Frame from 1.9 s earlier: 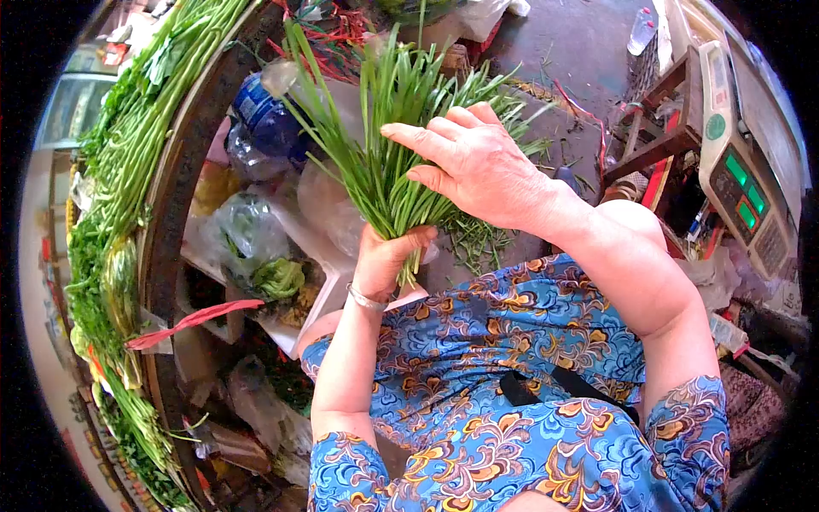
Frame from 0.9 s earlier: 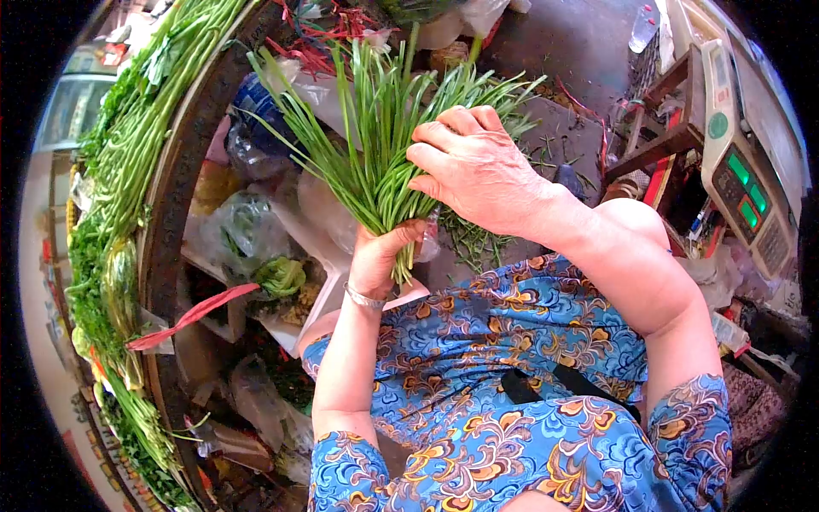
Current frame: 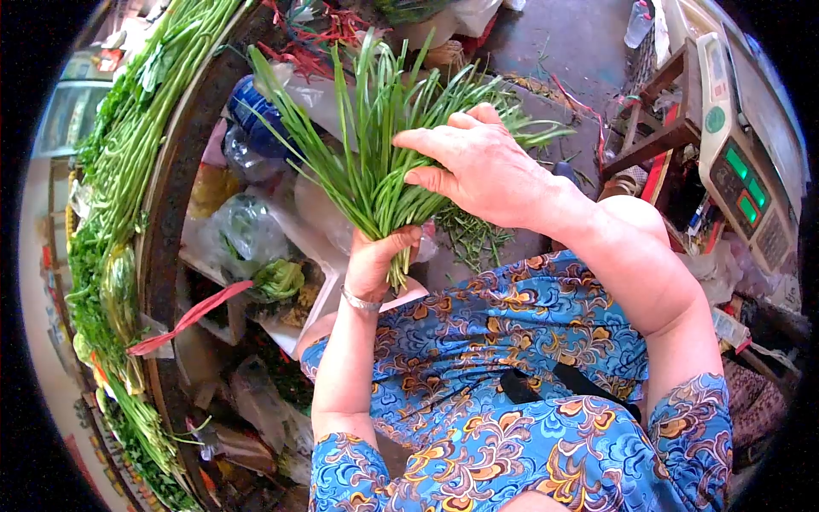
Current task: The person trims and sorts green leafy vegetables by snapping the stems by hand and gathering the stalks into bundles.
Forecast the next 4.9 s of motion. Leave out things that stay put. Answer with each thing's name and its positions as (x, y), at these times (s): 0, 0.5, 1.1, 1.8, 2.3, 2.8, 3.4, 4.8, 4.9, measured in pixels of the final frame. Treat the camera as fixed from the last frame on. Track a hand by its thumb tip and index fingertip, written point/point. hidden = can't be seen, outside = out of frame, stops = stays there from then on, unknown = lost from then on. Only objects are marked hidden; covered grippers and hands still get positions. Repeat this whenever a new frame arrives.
bunch of green garlic chives: (380, 164) (384, 166) (383, 166) (381, 166) (375, 156) (389, 153) (396, 159) stops
left hand: (418, 233)/(413, 207) (421, 235)/(416, 209) (420, 232)/(415, 208) (415, 229)/(408, 210) (405, 227)/(401, 209) (409, 235)/(404, 217) (412, 241)/(404, 223) stops
right hand: (416, 182)/(416, 152) (417, 185)/(435, 167) (425, 188)/(436, 171) (434, 194)/(439, 184) (432, 202)/(422, 179) (449, 106)/(450, 83) (462, 118)/(459, 94) (496, 80)/(501, 76) (496, 76)/(501, 71)

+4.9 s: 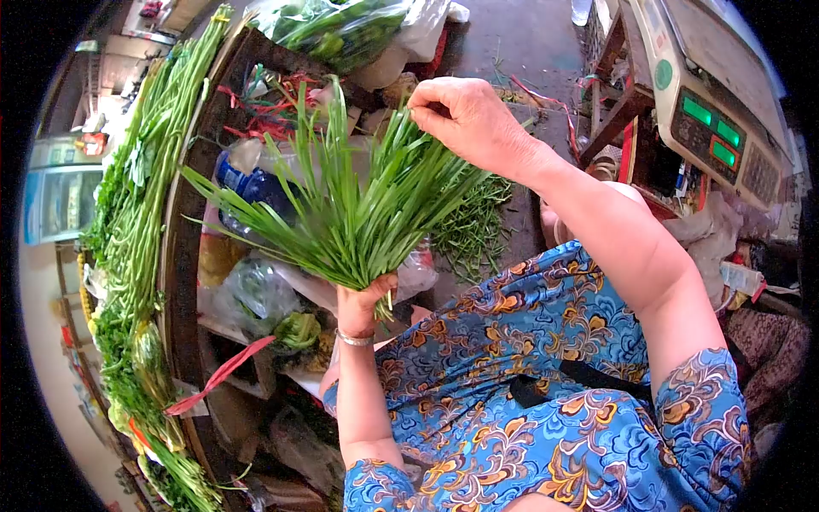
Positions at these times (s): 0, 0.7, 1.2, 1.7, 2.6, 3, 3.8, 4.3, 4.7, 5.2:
bunch of green garlic chives: (358, 205) (364, 209) (365, 209) (373, 208) (358, 206) (358, 205) (347, 201) (330, 206) (337, 199) (346, 192)
left hand: (390, 277)/(381, 264) (401, 286)/(389, 261) (396, 288)/(387, 267) (394, 290)/(389, 274) (379, 289)/(380, 276) (380, 289)/(381, 273) (372, 276)/(372, 261) (361, 260)/(367, 269) (376, 255)/(375, 249) (379, 256)/(375, 243)
right hand: (415, 113)/(421, 105) (432, 102)/(439, 115) (435, 105)/(423, 77) (452, 60)/(445, 62) (441, 118)/(436, 100) (442, 108)/(441, 95) (461, 56)/(453, 54) (427, 157)/(424, 142) (387, 203)/(382, 191) (387, 192)/(385, 187)

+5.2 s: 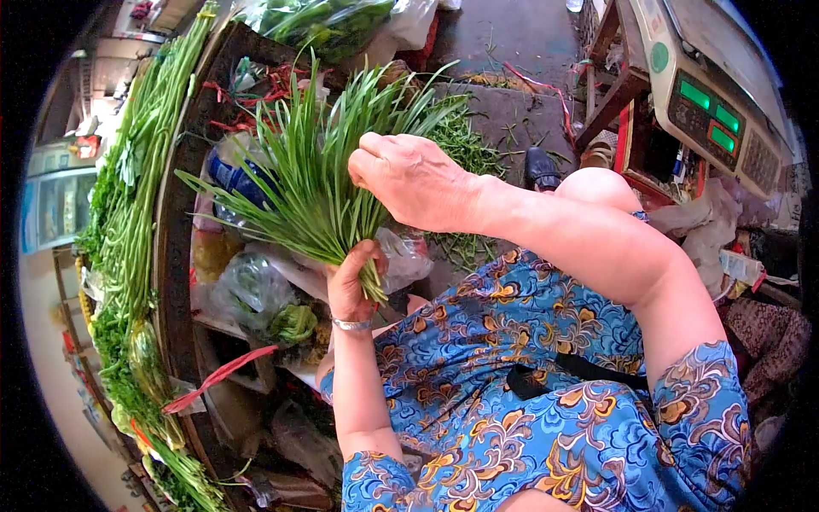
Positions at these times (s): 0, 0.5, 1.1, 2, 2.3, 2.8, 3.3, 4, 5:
bunch of green garlic chives: (333, 182) (315, 190) (313, 189) (394, 155) (401, 146) (403, 137) (373, 164) (363, 159) (181, 336)
left hand: (369, 246)/(365, 233) (346, 242)/(357, 249) (346, 238)/(356, 243) (366, 229)/(353, 204) (380, 229)/(363, 200) (360, 221)/(344, 194) (401, 240)/(401, 201) (413, 251)/(410, 226) (182, 374)/(165, 370)
right hand: (373, 181)/(371, 176) (385, 178)/(387, 168) (411, 197)/(403, 196) (361, 234)/(351, 223) (366, 199)/(350, 203) (388, 171)/(374, 176) (375, 219)/(355, 211) (376, 240)/(366, 223) (383, 129)/(373, 121)

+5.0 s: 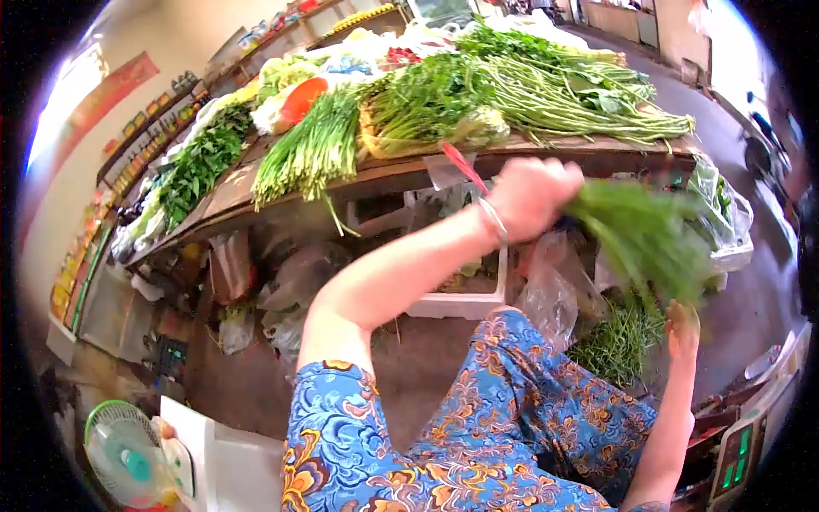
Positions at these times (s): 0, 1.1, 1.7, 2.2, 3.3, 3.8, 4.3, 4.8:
bunch of green garlic chives: (627, 224) (315, 139) (312, 145) hidden hidden hidden hidden hidden
large clear plastic bag: (557, 288) (557, 288) (557, 288) (557, 288) (574, 302) (571, 301) (568, 305) (583, 300)
left hand: (555, 200)/(564, 186) (291, 155)/(283, 130) (295, 127)/(280, 100) (569, 282)/(580, 264) (553, 318)/(569, 296) (552, 276)/(569, 258) (550, 323)/(557, 312) (558, 319)/(570, 316)
right hand: (682, 304)/(681, 295) (654, 308)/(649, 300) (651, 301)/(646, 294) (612, 316)/(613, 305) (584, 326)/(582, 320) (583, 370)/(580, 373) (570, 330)/(569, 324) (612, 310)/(612, 298)

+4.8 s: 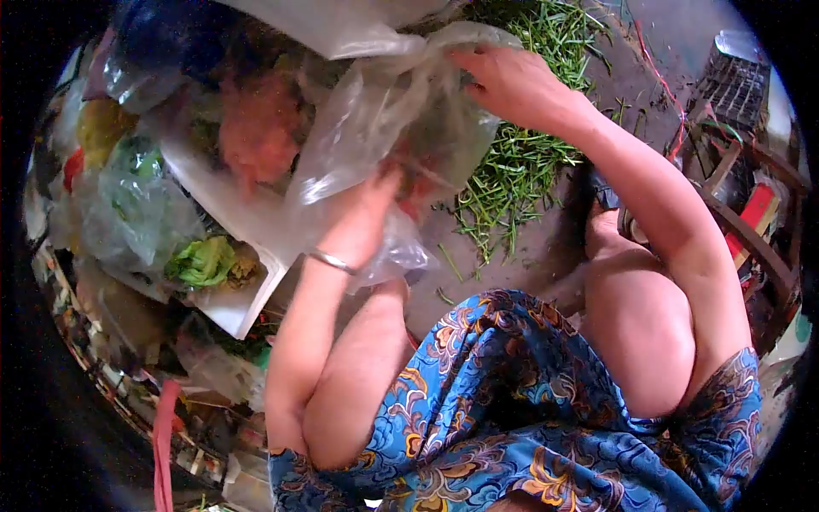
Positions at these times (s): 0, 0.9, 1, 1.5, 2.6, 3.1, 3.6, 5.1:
bunch of green garlic chives: hidden (422, 127) (422, 127) (422, 127) (478, 157) (510, 172) (468, 206) (610, 161)
large clear plastic bag: (390, 147) (403, 134) (397, 134) (414, 140) (435, 125) (455, 135) (435, 213) (139, 215)
wide red plastic strip: (416, 195) (416, 195) (416, 195) (416, 195) (416, 195) (416, 195) hidden (462, 208)
left hand: (383, 205)/(398, 168) (374, 130)/(360, 97) (358, 133)/(344, 113) (370, 120)/(378, 114) (333, 120)/(331, 95) (331, 151)/(311, 89) (329, 158)/(337, 119) (241, 232)/(260, 162)
right hand: (477, 85)/(454, 55) (441, 169)/(434, 158) (429, 143)/(424, 131) (421, 107)/(418, 109) (470, 89)/(445, 95) (473, 120)/(468, 131) (494, 266)/(464, 252) (618, 125)/(600, 122)

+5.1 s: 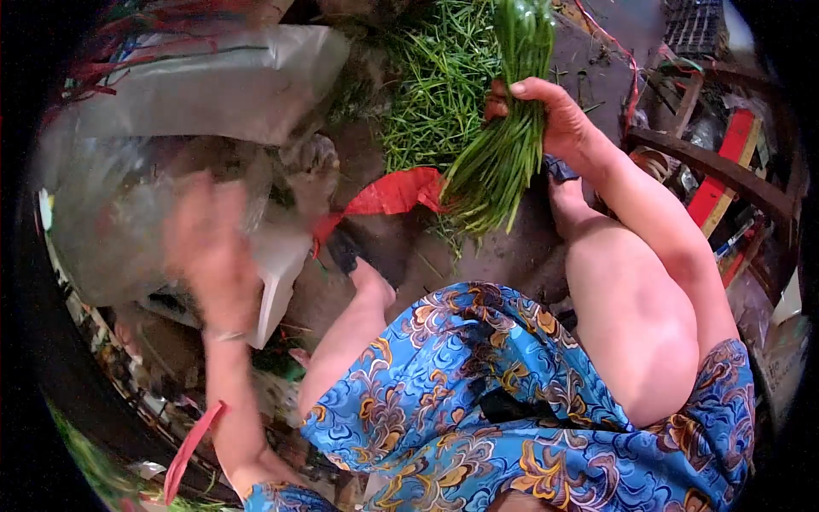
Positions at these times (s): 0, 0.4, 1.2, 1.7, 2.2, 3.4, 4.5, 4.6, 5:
bunch of green garlic chives: (514, 122) (539, 104) (478, 135) (468, 60) (526, 68) (412, 158) (330, 96) (301, 88) (339, 84)
large clear plastic bag: (160, 218) (177, 182) stops
wide red plastic strip: (388, 195) (403, 187) (152, 182) (221, 147) (252, 127) stops
left hand: (228, 235)/(232, 182) (398, 210)/(402, 198) (129, 202)/(126, 201) (205, 188)/(169, 159) (388, 163)/(391, 139) (478, 174)/(484, 134) (315, 62)/(338, 67) (247, 62)/(280, 61) (318, 46)/(340, 46)
right hand: (515, 87)/(502, 92) (558, 55)/(538, 55) (481, 172)/(465, 165) (451, 26)/(447, 8) (502, 79)/(496, 59) (442, 207)/(414, 175) (489, 104)/(481, 96) (490, 104)/(481, 96) (488, 112)/(478, 103)

